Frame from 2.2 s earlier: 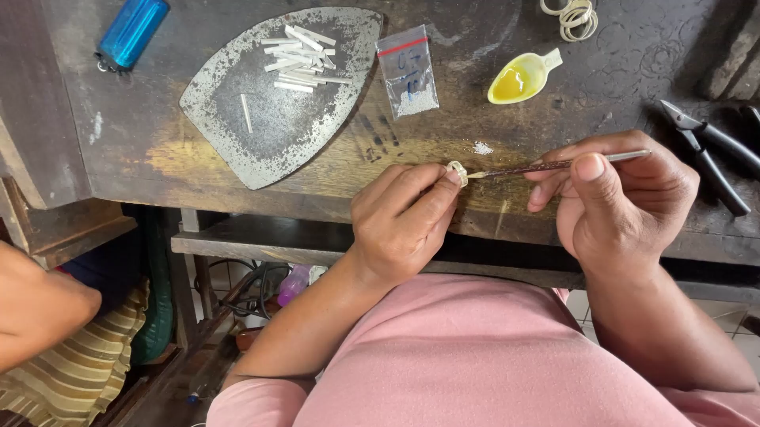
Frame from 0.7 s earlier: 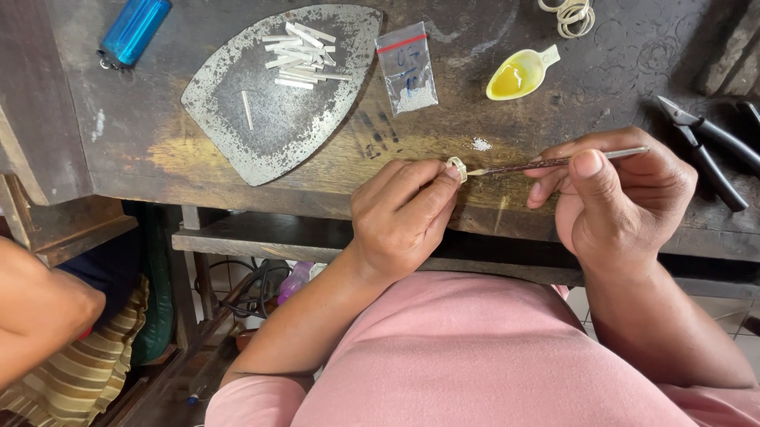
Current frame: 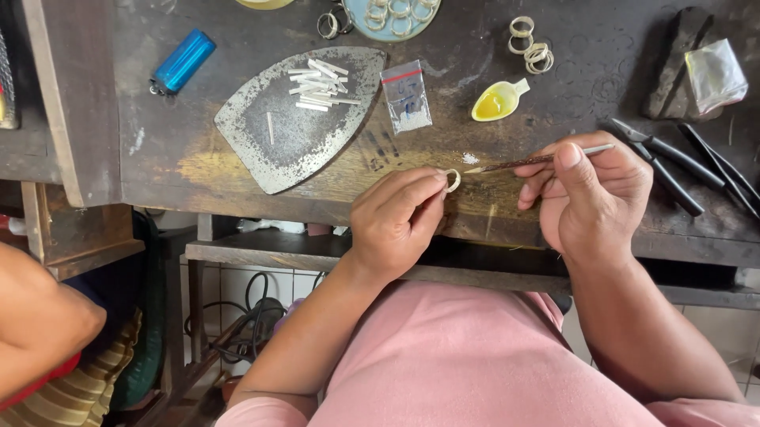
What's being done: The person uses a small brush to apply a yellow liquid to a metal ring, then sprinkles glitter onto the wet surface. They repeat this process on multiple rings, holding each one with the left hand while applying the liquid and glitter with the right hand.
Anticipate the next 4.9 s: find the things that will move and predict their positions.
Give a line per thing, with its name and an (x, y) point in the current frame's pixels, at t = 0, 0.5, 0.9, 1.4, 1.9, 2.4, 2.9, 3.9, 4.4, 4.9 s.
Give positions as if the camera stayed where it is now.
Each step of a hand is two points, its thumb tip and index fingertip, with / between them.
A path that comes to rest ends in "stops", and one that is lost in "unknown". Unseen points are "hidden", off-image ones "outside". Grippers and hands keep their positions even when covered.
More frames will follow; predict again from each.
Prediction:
small brown-handled brush: (539, 159) (541, 165) (556, 164) (528, 169) (522, 171) stops
left hand: (439, 183)/(443, 181) (434, 191)/(433, 188) (438, 198)/(436, 195) (440, 195)/(441, 194) (437, 190)/(438, 190) stops
right hand: (563, 150)/(548, 160) (563, 153)/(549, 164) (584, 151)/(564, 155) (550, 160)/(534, 167) (540, 165)/(522, 166) (542, 165)/(525, 166) (538, 166)/(524, 167) (544, 163)/(529, 168) (539, 166)/(524, 167) (537, 167)/(526, 168)

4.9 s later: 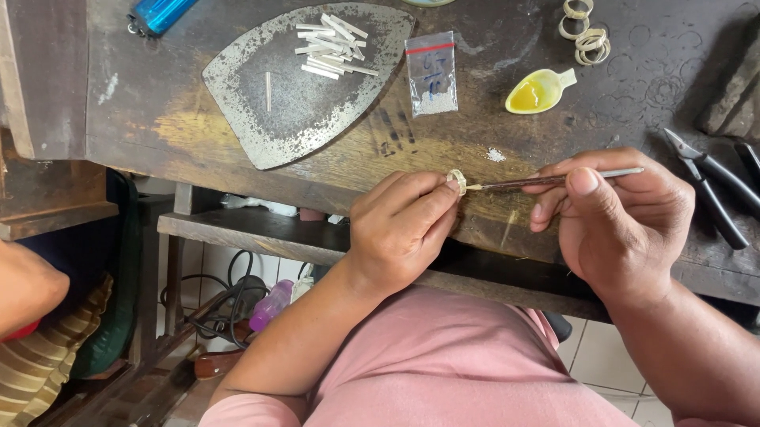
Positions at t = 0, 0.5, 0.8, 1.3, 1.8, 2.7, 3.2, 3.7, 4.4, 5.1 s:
small brown-handled brush: (555, 179) (553, 181) (554, 180) (553, 181) (551, 182) (578, 172) (585, 143) (582, 142) (573, 171) (547, 177)
right hand: (580, 178)/(561, 176) (577, 179)/(557, 177) (576, 177)/(559, 177) (575, 176)/(559, 177) (576, 177)/(558, 178) (608, 164)/(586, 169) (597, 137)/(591, 141) (595, 132)/(586, 141) (596, 167)/(580, 166) (564, 181)/(553, 167)

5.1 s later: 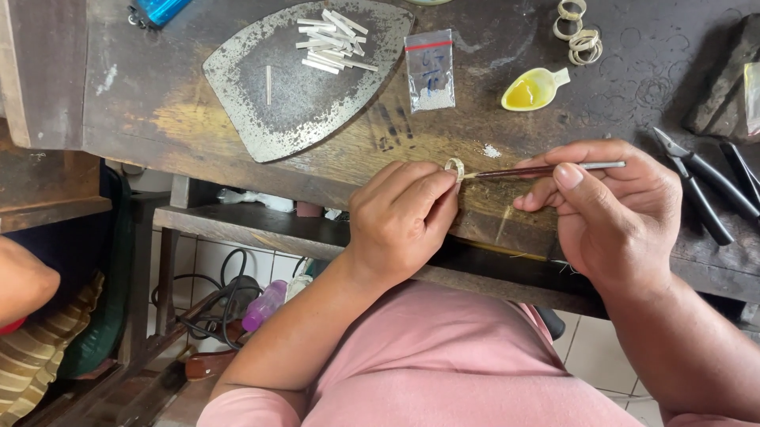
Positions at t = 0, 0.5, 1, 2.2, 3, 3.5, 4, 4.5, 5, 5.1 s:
small brown-handled brush: (544, 170) (546, 172) (544, 175) (545, 175) (574, 186) (544, 219) (569, 197) (545, 181) stops
right hand: (560, 173)/(549, 161) (565, 176)/(552, 159) (563, 182)/(552, 163) (562, 179)/(552, 164) (583, 204)/(593, 192) (560, 237)/(540, 242) (600, 194)/(579, 187) (559, 178)/(549, 176) (560, 181)/(550, 178) (567, 180)/(554, 179)

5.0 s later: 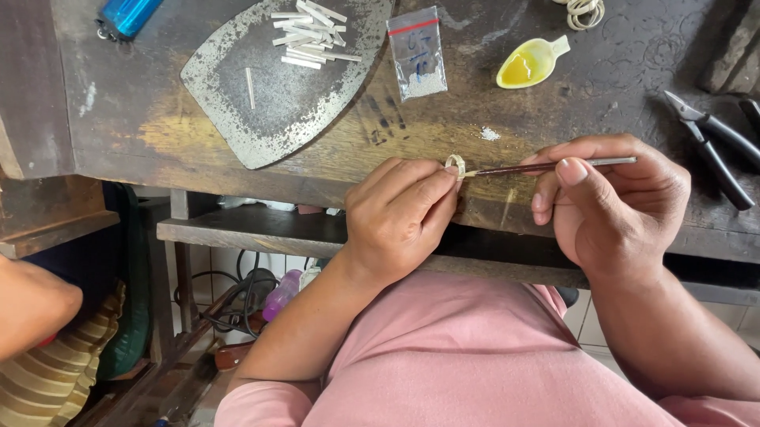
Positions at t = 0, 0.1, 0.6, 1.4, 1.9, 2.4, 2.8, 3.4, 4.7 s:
silver metal ring: (455, 167) (455, 168) (454, 168) (456, 170) (460, 181) (513, 87) outside outside (547, 14)
small brown-handled brush: (550, 167) (552, 167) (550, 168) (551, 166) (680, 134) (664, 91) (667, 77) (605, 17) (615, 22)
left hand: (456, 170)/(452, 178) (456, 170)/(452, 178) (456, 172)/(452, 180) (458, 174)/(453, 182) (450, 190)/(452, 192) (507, 102)/(509, 77) (531, 12)/(534, 1) outside (545, 30)/(554, 5)
right hand: (565, 165)/(554, 161) (572, 164)/(559, 162) (566, 164)/(554, 165) (567, 163)/(559, 168) (725, 135)/(695, 118) (736, 80)/(678, 78) (680, 37)/(618, 51) (554, 4)/outside (550, 23)/(543, 19)

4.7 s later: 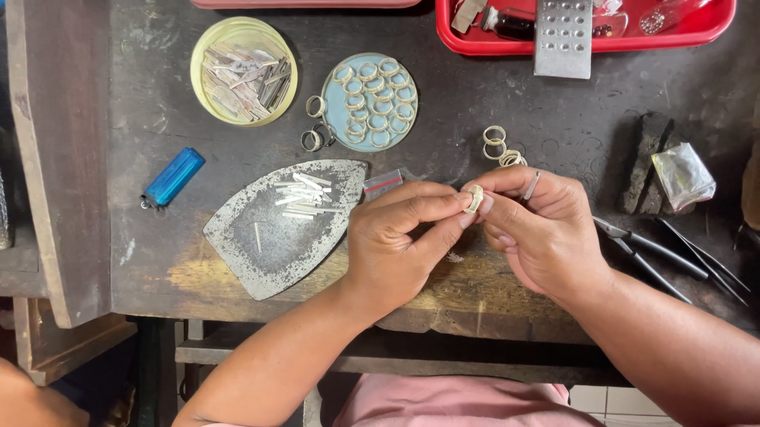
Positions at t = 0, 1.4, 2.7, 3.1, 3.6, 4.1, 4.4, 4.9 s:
silver metal ring: (473, 198) (476, 218) (471, 232) (452, 202) (456, 196) (454, 186) (454, 185) (456, 196)
small brown-handled brush: (525, 199) (541, 239) hidden (559, 206) (554, 211) (546, 202) (543, 202) (558, 195)
left hand: (471, 213)/(472, 203) (453, 213)/(472, 216) (469, 233)/(470, 202) (450, 197)/(459, 185) (447, 190)/(454, 179) (444, 181)/(449, 170) (445, 180)/(450, 169) (450, 187)/(459, 178)
right hand: (478, 198)/(474, 195) (492, 202)/(486, 198) (473, 218)/(470, 212) (573, 170)/(519, 151) (550, 218)/(538, 204) (538, 196)/(536, 197) (536, 198)/(536, 197) (558, 191)/(553, 195)

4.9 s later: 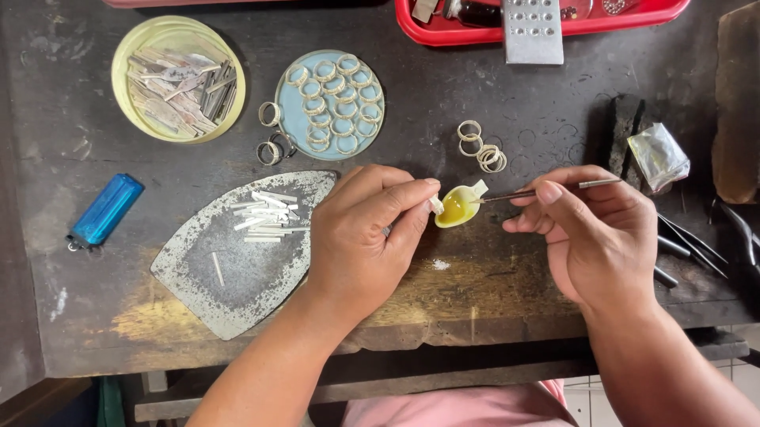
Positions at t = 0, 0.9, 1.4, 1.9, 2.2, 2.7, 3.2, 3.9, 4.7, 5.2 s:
silver metal ring: (436, 204) (450, 228) (452, 229) (446, 219) (442, 212) (441, 213) (445, 222) (447, 223) (424, 199) (398, 187)
small brown-handled brush: (541, 191) (530, 216) (530, 215) (552, 202) (534, 199) (540, 197) (530, 211) (526, 212) (562, 211) (529, 315)
left hand: (428, 194)/(437, 184) (446, 212)/(457, 212) (448, 212)/(458, 216) (438, 203)/(450, 204) (434, 200)/(444, 197) (434, 199)/(443, 198) (441, 207)/(451, 207) (442, 205)/(452, 209) (415, 189)/(426, 185) (381, 182)/(395, 174)
right hand: (541, 187)/(535, 191) (537, 218)/(525, 208) (532, 220)/(521, 207) (544, 205)/(536, 198) (522, 196)/(524, 191) (534, 192)/(531, 188) (531, 218)/(521, 205) (525, 218)/(516, 206) (571, 218)/(552, 196) (512, 319)/(486, 304)

